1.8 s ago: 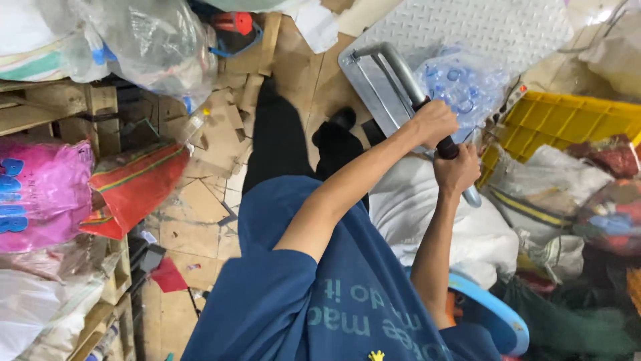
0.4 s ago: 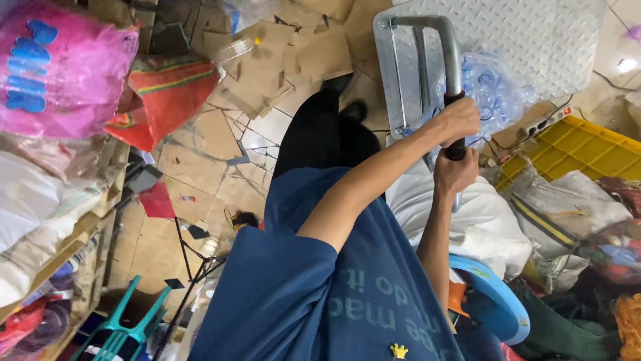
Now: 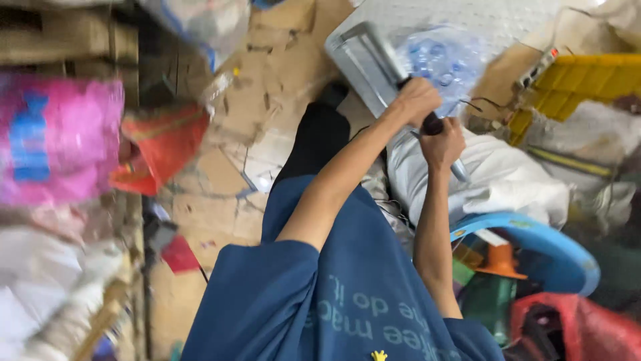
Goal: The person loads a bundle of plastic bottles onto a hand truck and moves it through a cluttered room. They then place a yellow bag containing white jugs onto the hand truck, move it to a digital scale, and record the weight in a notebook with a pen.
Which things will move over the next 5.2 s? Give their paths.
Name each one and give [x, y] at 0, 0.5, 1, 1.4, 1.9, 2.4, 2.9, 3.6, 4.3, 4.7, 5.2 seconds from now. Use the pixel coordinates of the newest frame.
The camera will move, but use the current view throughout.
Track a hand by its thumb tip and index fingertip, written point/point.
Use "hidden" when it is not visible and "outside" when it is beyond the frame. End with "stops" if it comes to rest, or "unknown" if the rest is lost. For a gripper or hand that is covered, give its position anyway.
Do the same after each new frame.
metal platform hand truck: [411, 35] [423, 20] [428, 60] stops
bundle of clear plastic bottles: [441, 62] [441, 62] [441, 78] [435, 78] [418, 75] [399, 76] [406, 6] [192, 62] [185, 145] [138, 69] [182, 9]
left hand: [420, 112]/[423, 107] [401, 125]/[414, 106] [381, 104]/[396, 82] [395, 89]/[402, 74] [358, 18]/[348, 7] [354, 33]/[357, 36] outside [224, 79]/[204, 75] [192, 154]/[184, 151] [124, 97]/[122, 104] [185, 29]/[170, 21]
right hand: [427, 124]/[438, 123] [401, 129]/[418, 124] [417, 97]/[418, 100] [426, 96]/[424, 105] [409, 105]/[409, 115] [461, 69]/[458, 83] outside [213, 80]/[250, 96] [171, 166]/[177, 157] [123, 59]/[131, 51] [195, 31]/[196, 25]

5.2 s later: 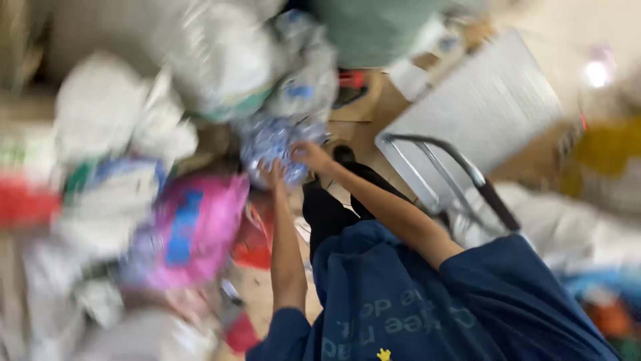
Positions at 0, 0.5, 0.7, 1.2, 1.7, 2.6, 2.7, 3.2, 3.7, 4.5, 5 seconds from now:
bundle of clear plastic bottles: [278, 145] [280, 168] stops
left hand: [278, 158]/[264, 155] [319, 156]/[304, 150] [389, 169]/[384, 155] [468, 251]/[473, 243] [506, 324]/[517, 319] outside outside outside outside outside outside
right hand: [293, 158]/[292, 154] [422, 204]/[426, 200] [447, 265]/[449, 263] [462, 297]/[462, 295] [491, 344]/[494, 346] unknown

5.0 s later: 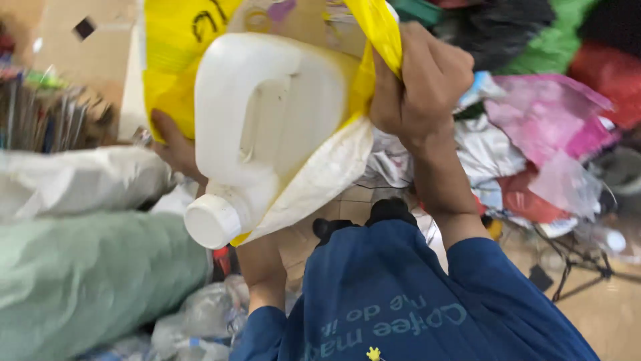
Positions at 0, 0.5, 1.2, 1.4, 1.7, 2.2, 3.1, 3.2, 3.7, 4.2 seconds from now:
metal platform hand truck: [247, 144] [247, 144] [247, 144] [247, 144] [247, 144] [208, 129] [189, 108] [186, 105] [154, 87] [105, 63]
yellow and white bag of jugs: [275, 105] [186, 142] [214, 147] [238, 160] [265, 169] [117, 78] stops
left hand: [159, 114]/[172, 101] [115, 185]/[111, 181] [168, 173]/[172, 173] [200, 184]/[203, 187] [243, 196]/[245, 200] [242, 209]/[232, 203] [197, 178]/[188, 175] [196, 172]/[186, 171] [177, 123]/[165, 129] [117, 94]/[109, 96]

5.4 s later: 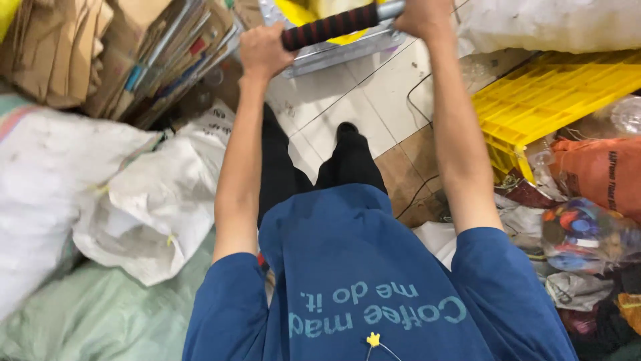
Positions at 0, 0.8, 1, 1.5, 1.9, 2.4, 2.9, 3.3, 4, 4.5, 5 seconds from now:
metal platform hand truck: [335, 45] outside outside outside outside outside outside outside outside outside outside
left hand: [295, 44]/[280, 36] [223, 5]/outside outside outside outside outside outside outside outside outside outside
right hand: [397, 16]/[401, 4] [334, 5]/outside outside outside outside outside outside outside unknown

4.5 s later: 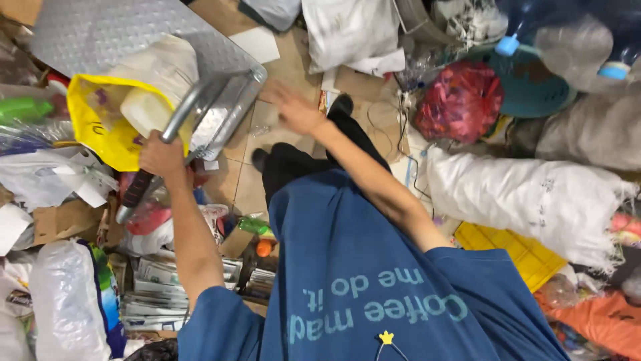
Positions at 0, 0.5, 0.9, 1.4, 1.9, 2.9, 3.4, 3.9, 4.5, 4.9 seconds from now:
metal platform hand truck: [140, 45] [124, 29] [114, 15] [99, 14] [99, 14] [99, 14] [99, 14] [78, 12] outside outside
left hand: [171, 134]/[164, 141] [132, 113]/[124, 122] [110, 103]/[101, 117] [303, 63]/[295, 35] [406, 95]/[418, 71] [346, 109]/[345, 96] [160, 62]/[133, 40] [111, 99]/[94, 99] [78, 75]/[50, 62] [46, 65]/[29, 71]
right hand: [283, 122]/[259, 99] [327, 87]/[323, 60] [327, 72]/[329, 43] [391, 88]/[399, 58] [427, 135]/[443, 108] [405, 137]/[410, 112] [214, 60]/[187, 28] [123, 61]/[81, 38] [122, 32]/[113, 24] outside

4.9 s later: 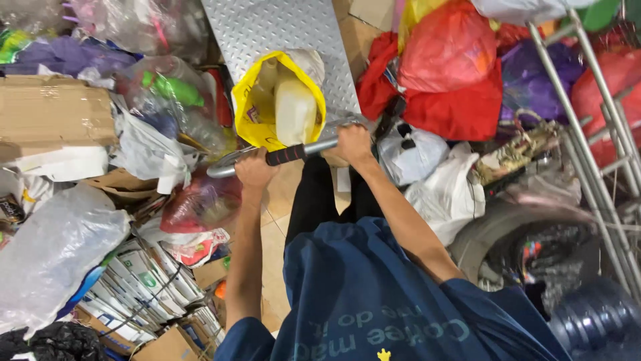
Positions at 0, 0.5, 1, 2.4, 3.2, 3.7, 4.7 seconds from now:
metal platform hand truck: [282, 42] outside outside outside outside outside outside
left hand: [277, 159]/[264, 154] [239, 83]/[227, 76] outside outside outside outside outside
right hand: [330, 146]/[339, 137] [309, 70]/[311, 62] outside outside outside outside outside

